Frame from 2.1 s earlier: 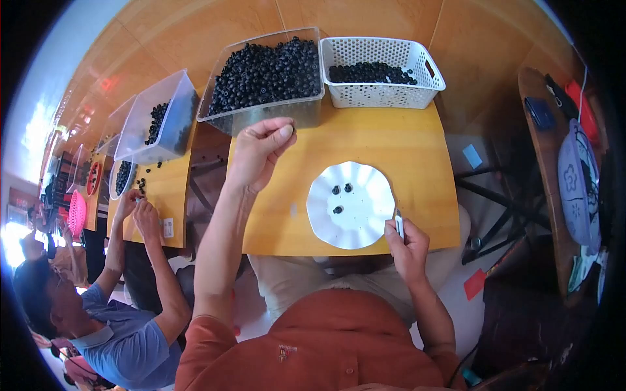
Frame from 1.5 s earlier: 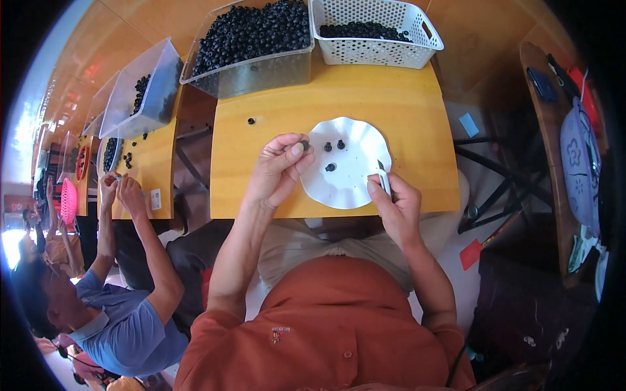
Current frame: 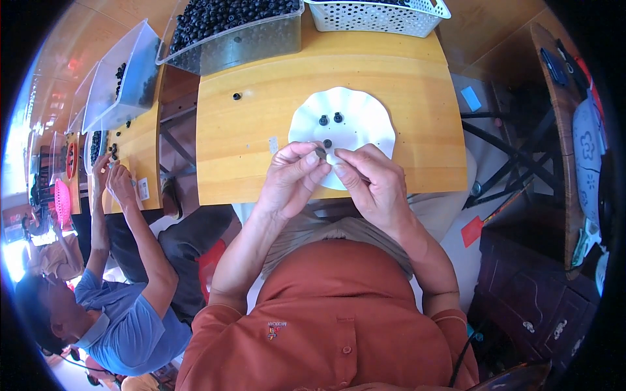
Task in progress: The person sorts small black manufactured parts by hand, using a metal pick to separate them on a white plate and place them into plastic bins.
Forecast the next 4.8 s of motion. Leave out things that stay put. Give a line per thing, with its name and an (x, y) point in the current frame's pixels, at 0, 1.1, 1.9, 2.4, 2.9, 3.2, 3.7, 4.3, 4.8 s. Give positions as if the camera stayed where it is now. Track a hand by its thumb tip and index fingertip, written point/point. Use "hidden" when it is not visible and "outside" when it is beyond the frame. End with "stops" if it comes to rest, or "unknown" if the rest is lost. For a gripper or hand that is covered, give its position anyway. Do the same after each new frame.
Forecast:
small white-handled craft knife: (335, 158) (332, 161) (330, 166) (331, 163) (359, 150) (371, 144) (395, 147) stops
small black plastic cap: (320, 153) (316, 161) (316, 164) (313, 168) (320, 148) (322, 132) stops
left hand: (310, 157)/(309, 148) (305, 168)/(301, 161) (307, 170)/(303, 167) (308, 175)/(301, 169) (316, 156)/(315, 151) (315, 139)/(317, 131) (245, 19)/(238, 7) (241, 27)/(239, 19) (244, 31)/(239, 23)
right hand: (338, 168)/(341, 153) (339, 172)/(342, 158) (336, 175)/(332, 162) (339, 171)/(339, 157) (365, 159)/(360, 151) (377, 153)/(372, 146) (399, 155)/(391, 149) (402, 155)/(392, 153) (399, 156)/(387, 154)

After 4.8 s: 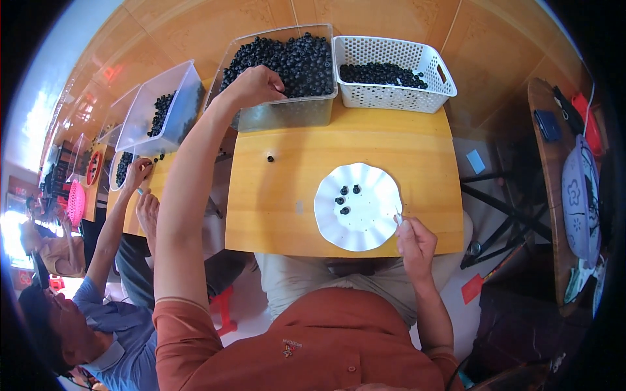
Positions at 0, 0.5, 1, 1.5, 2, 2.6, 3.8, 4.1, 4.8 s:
small white-handled craft knife: (399, 218) (403, 221) (401, 220) (397, 221) (386, 219) (365, 216) (365, 211) (376, 207) (378, 214)
small black plastic cap: hidden (278, 78) (279, 87) (306, 151) (331, 185) (342, 205) (342, 226) (340, 221) (340, 210)
left hand: (283, 99)/(279, 90) (280, 78)/(277, 81) (273, 81)/(278, 83) (295, 142)/(305, 142) (321, 182)/(325, 175) (332, 206)/(336, 197) (332, 227)/(338, 220) (331, 222)/(336, 214) (331, 211)/(333, 203)
right hand: (404, 224)/(394, 222) (408, 225)/(397, 222) (406, 224)/(394, 220) (402, 225)/(390, 222) (391, 224)/(379, 224) (370, 223)/(366, 217) (370, 218)/(371, 211) (380, 213)/(379, 207) (378, 221)/(378, 212)

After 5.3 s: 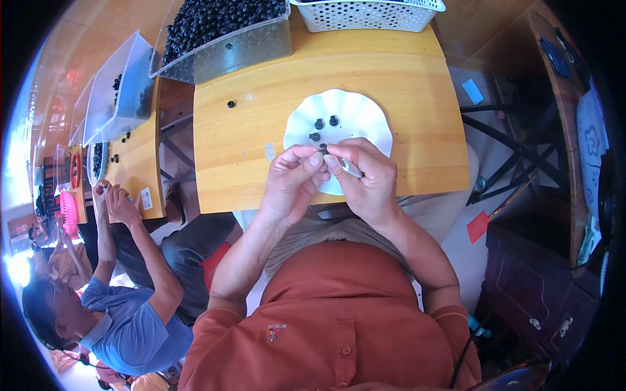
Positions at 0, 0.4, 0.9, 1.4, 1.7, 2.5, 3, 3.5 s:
small white-handled craft knife: (347, 166) (349, 171) (401, 153) (424, 161) (422, 166) (413, 163) (391, 153) (343, 144)
small black plastic cap: (322, 153) (319, 143) (317, 131) (312, 136) stops
small black plastic cap: hidden hidden hidden hidden hidden (232, 16) (273, 102) (303, 134)
left hand: (313, 159)/(316, 152) (309, 148)/(311, 141) (311, 138)/(310, 131) (257, 62)/(253, 58) (235, 31)/(230, 21) (230, 21)/(230, 15) (266, 109)/(266, 94) (293, 139)/(294, 127)
right hand: (332, 160)/(332, 147) (328, 161)/(332, 154) (369, 148)/(371, 142) (394, 157)/(394, 151) (392, 163)/(392, 159) (385, 161)/(385, 159) (363, 155)/(364, 147) (343, 156)/(344, 139)

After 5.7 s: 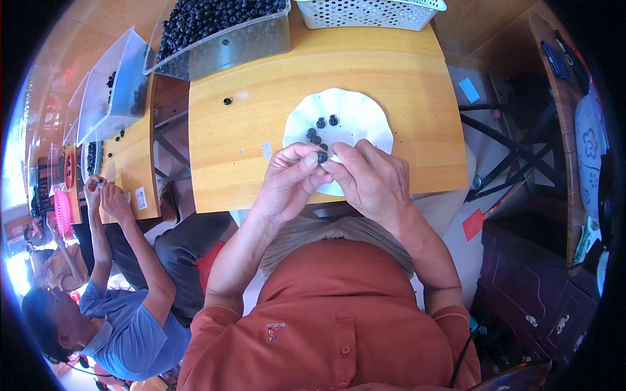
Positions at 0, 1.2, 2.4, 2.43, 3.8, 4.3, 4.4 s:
small white-handled craft knife: (335, 159) (342, 167) (392, 167) (393, 167) (391, 168) (383, 159) (378, 154)
small black plastic cap: (322, 156) (316, 150) (321, 133) stops
small black plastic cap: hidden hidden hidden hidden (237, 9) (279, 86) (285, 100)
left hand: (308, 156)/(316, 150) (307, 155)/(308, 149) (241, 22)/(239, 9) (244, 22)/(242, 10) (228, 12)/(235, 5) (271, 90)/(275, 78) (279, 102)/(283, 92)
right hand: (329, 166)/(337, 149) (334, 175)/(340, 159) (393, 174)/(392, 154) (393, 173)/(391, 153) (386, 176)/(385, 157) (378, 166)/(376, 148) (373, 164)/(371, 145)

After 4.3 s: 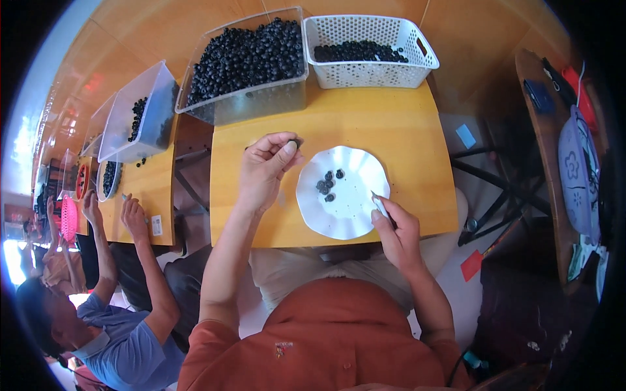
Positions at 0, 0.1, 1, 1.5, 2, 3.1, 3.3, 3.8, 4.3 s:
small white-handled craft knife: (380, 207) (376, 203) (343, 206) (341, 208) (341, 210) (346, 207) (352, 204) (365, 204) (382, 205)
small black plastic cap: (295, 143) (300, 155) (332, 199) (331, 200) (330, 202) (324, 206) (324, 203) (334, 190) (353, 187)
left hand: (289, 146)/(293, 135) (295, 157)/(299, 147) (321, 198)/(327, 190) (319, 200)/(324, 191) (319, 203)/(323, 194) (315, 205)/(319, 197) (315, 203)/(317, 195) (327, 195)/(327, 187) (284, 119)/(282, 113)
right hand: (376, 213)/(375, 198) (372, 211)/(371, 196) (343, 217)/(345, 197) (341, 219)/(344, 198) (342, 220)/(344, 198) (349, 217)/(349, 199) (352, 215)/(353, 198) (366, 213)/(367, 199) (382, 213)/(382, 201)

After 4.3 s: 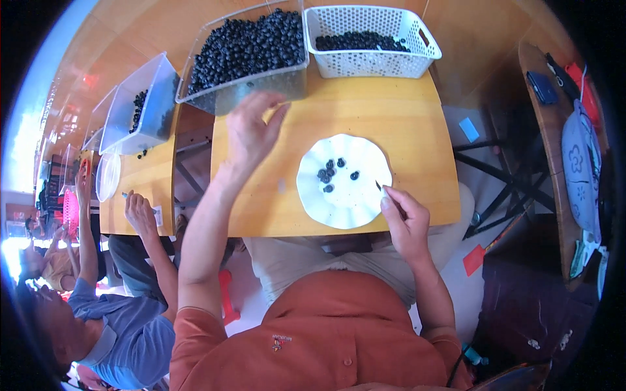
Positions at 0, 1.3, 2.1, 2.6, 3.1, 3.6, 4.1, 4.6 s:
small white-handled craft knife: (383, 194) (379, 192) (378, 191) (375, 193) (352, 193) (339, 198) (338, 201) (350, 190)
small black plastic cap: hidden (281, 73) (302, 145) (310, 163) (322, 179) (325, 189) (323, 195) (318, 200)
left hand: (285, 107)/(282, 101) (273, 74)/(277, 69) (292, 144)/(303, 134) (309, 169)/(310, 151) (320, 186)/(317, 173) (321, 196)/(317, 185) (319, 202)/(315, 192) (314, 205)/(306, 198)
right hand: (383, 202)/(384, 190) (380, 200)/(377, 189) (380, 200)/(375, 190) (376, 202)/(372, 192) (354, 202)/(356, 187) (343, 208)/(345, 189) (342, 210)/(343, 192) (355, 198)/(353, 183)

